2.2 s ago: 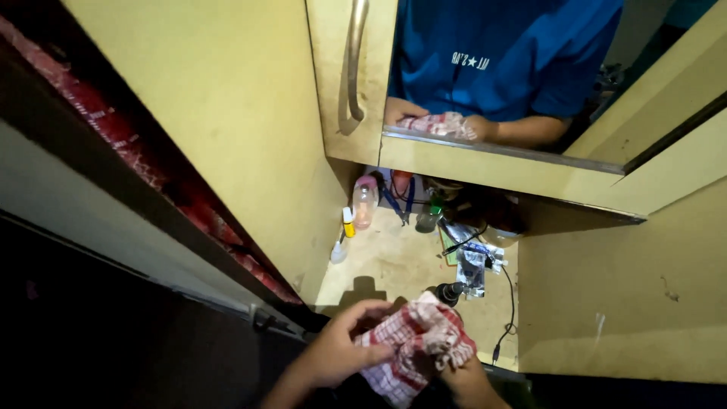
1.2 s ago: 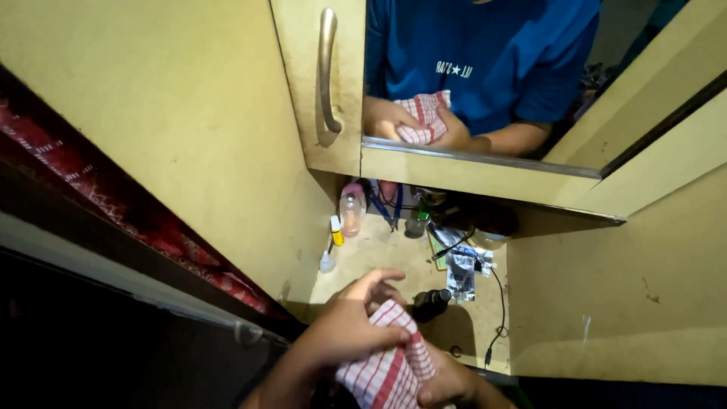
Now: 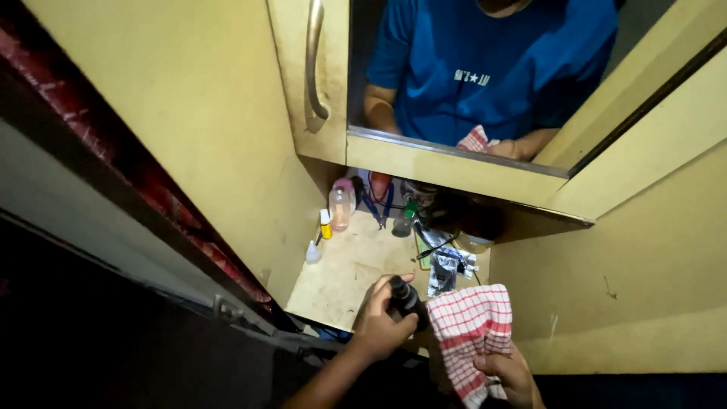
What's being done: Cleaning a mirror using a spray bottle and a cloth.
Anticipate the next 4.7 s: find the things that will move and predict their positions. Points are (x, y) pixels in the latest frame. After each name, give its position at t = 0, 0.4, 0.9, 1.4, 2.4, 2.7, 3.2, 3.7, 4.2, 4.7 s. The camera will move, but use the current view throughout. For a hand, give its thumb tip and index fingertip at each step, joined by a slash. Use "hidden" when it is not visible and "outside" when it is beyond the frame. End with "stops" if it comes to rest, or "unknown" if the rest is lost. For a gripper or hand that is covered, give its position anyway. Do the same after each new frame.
red and white checkered cloth: (470, 333) (457, 322) (461, 327) (472, 311) (503, 273) (518, 263) (550, 221) (557, 211) (572, 206) outside
black spray bottle: (406, 307) (407, 338) (413, 339) (420, 321) (403, 280) (420, 254) (436, 168) outside outside (368, 168)
left hand: (412, 316)/(409, 278) (400, 357)/(425, 310) (402, 356)/(442, 299) (434, 322)/(430, 274) (436, 291)/(420, 186) (460, 271)/(445, 150) (512, 139)/outside unknown
right hand: (484, 361)/(471, 324) (460, 348)/(444, 318) (473, 336)/(438, 321) (467, 328)/(447, 306) (553, 266)/(514, 233) (562, 261)/(548, 215) (593, 217)/(598, 169) (603, 214)/(618, 156) (622, 202)/(650, 142) unknown

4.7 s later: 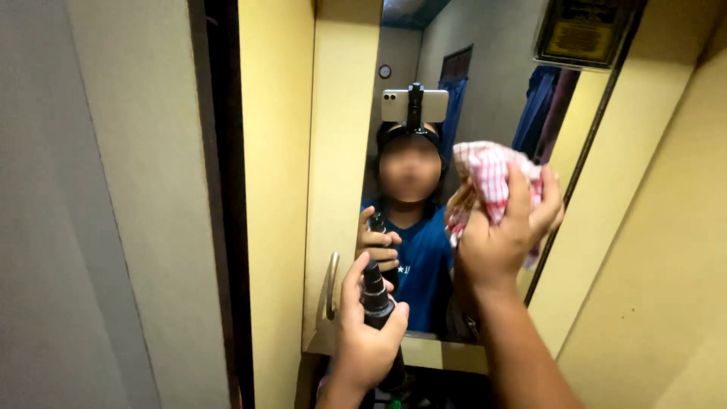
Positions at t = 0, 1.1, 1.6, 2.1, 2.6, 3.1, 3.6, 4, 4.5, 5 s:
red and white checkered cloth: (493, 180) (444, 157) (462, 53) (432, 123) (499, 39) (457, 37) (470, 66) (453, 66) (478, 68) (448, 102)
left hand: (404, 308)/(366, 256) (389, 307)/(344, 266) (392, 318)/(357, 270) (394, 315)/(360, 268) (392, 313)/(357, 270) (395, 316)/(359, 273) (399, 315)/(364, 272) stops
right hand: (488, 203)/(513, 167) (408, 177)/(413, 151) (427, 73)/(429, 46) (400, 143)/(404, 118) (460, 59)/(465, 24) (417, 60)/(415, 23) (429, 88)/(437, 65) (423, 89)/(424, 67) (450, 95)/(450, 71) (415, 122)/(420, 105)

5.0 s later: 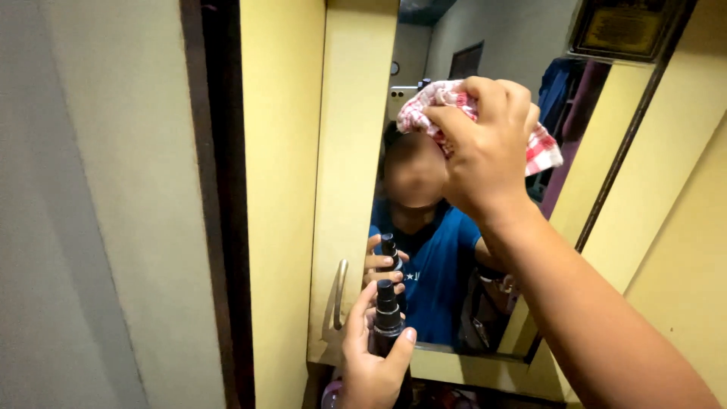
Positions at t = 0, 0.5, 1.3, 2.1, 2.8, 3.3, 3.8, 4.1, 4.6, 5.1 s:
red and white checkered cloth: (466, 116) (492, 65) (494, 62) (448, 148) (532, 83) (562, 31) (469, 67) (457, 111) (485, 122) (541, 61)
left hand: (410, 335)/(376, 285) (410, 336)/(376, 287) (411, 337)/(376, 288) (419, 344)/(382, 295) (414, 338)/(377, 292) (408, 336)/(371, 290) (408, 338)/(372, 293) (412, 343)/(375, 296) (418, 348)/(381, 302) (418, 344)/(383, 298)
right hand: (430, 136)/(435, 118) (448, 83)/(453, 60) (457, 90)/(458, 65) (404, 170)/(406, 144) (502, 95)/(511, 76) (501, 42)/(511, 15) (427, 87)/(433, 66) (417, 135)/(424, 114) (444, 141)/(457, 119) (497, 80)/(503, 48)

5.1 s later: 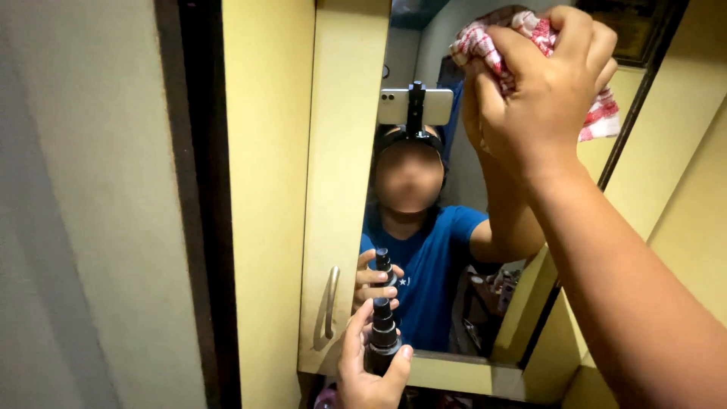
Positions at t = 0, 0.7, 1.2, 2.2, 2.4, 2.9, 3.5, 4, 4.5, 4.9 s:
red and white checkered cloth: (528, 59) (519, 168) (526, 214) (556, 84) (553, 89) (535, 68) (553, 78) (522, 62) (465, 85) (465, 129)
black spray bottle: (384, 350) (408, 336) (426, 367) (406, 248) (408, 241) (406, 221) (437, 204) (402, 199) (363, 242) (364, 269)
left hand: (406, 350)/(370, 303) (429, 330)/(396, 277) (454, 360)/(417, 295) (455, 242)/(430, 112) (450, 238)/(427, 108) (443, 219)/(413, 103) (473, 200)/(457, 81) (435, 194)/(404, 79) (393, 232)/(352, 138) (392, 267)/(355, 179)
right hand: (483, 79)/(489, 46) (474, 178)/(489, 156) (475, 223)/(491, 204) (502, 92)/(522, 64) (505, 95)/(527, 69) (474, 79)/(494, 47) (508, 87)/(527, 53) (458, 76)/(474, 43) (405, 111)/(413, 77) (413, 152)/(420, 128)

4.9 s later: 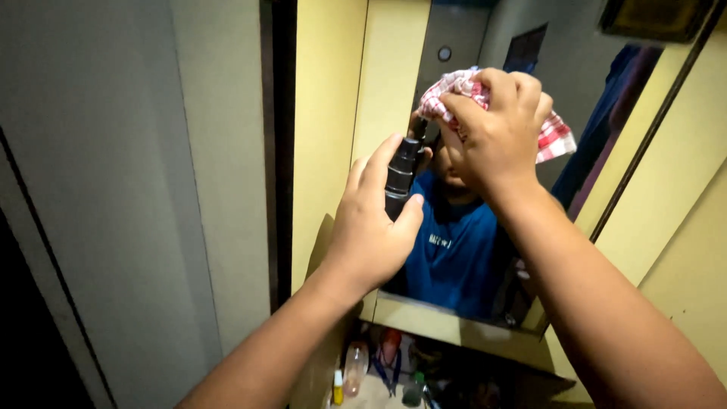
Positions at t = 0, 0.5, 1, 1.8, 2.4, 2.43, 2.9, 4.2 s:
red and white checkered cloth: (486, 106) (480, 151) (482, 108) (566, 65) (515, 76) (516, 76) (579, 52) (523, 204)
black spray bottle: (395, 199) (395, 235) (405, 239) (431, 233) (416, 237) (416, 237) (426, 240) (425, 286)
left hand: (416, 200)/(395, 133) (416, 237)/(395, 174) (426, 236)/(402, 177) (452, 230)/(430, 173) (436, 234)/(410, 184) (436, 235)/(410, 184) (448, 240)/(420, 186) (446, 284)/(419, 237)
right hand: (443, 123)/(449, 104) (443, 173)/(445, 151) (447, 123)/(450, 105) (524, 76)/(538, 54) (478, 92)/(486, 73) (479, 91)/(486, 73) (532, 62)/(545, 35) (485, 215)/(494, 197)

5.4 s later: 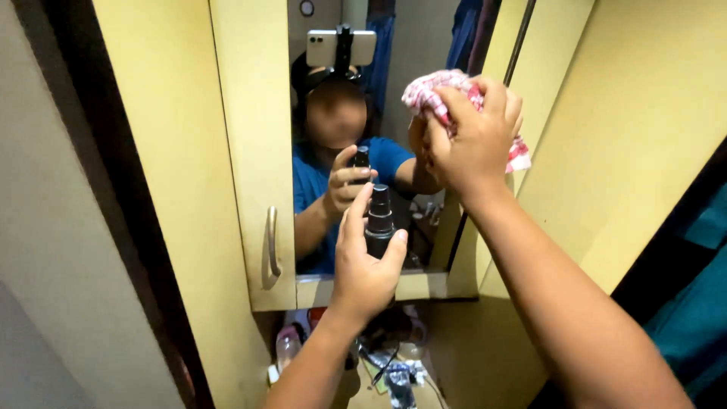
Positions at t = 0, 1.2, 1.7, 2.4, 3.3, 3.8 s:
red and white checkered cloth: (457, 105) (568, 31) outside (539, 10) (516, 14) (510, 15)
black spray bottle: (379, 239) (431, 101) (479, 75) (420, 117) (398, 134) (406, 141)
left hand: (403, 232)/(369, 183) (453, 98)/(442, 26) (498, 68)/outside (445, 114)/(428, 38) (425, 128)/(392, 78) (435, 139)/(403, 82)
right hand: (430, 117)/(439, 91) (525, 34)/(539, 7) outside (514, 0)/outside (493, 15)/outside (476, 24)/outside

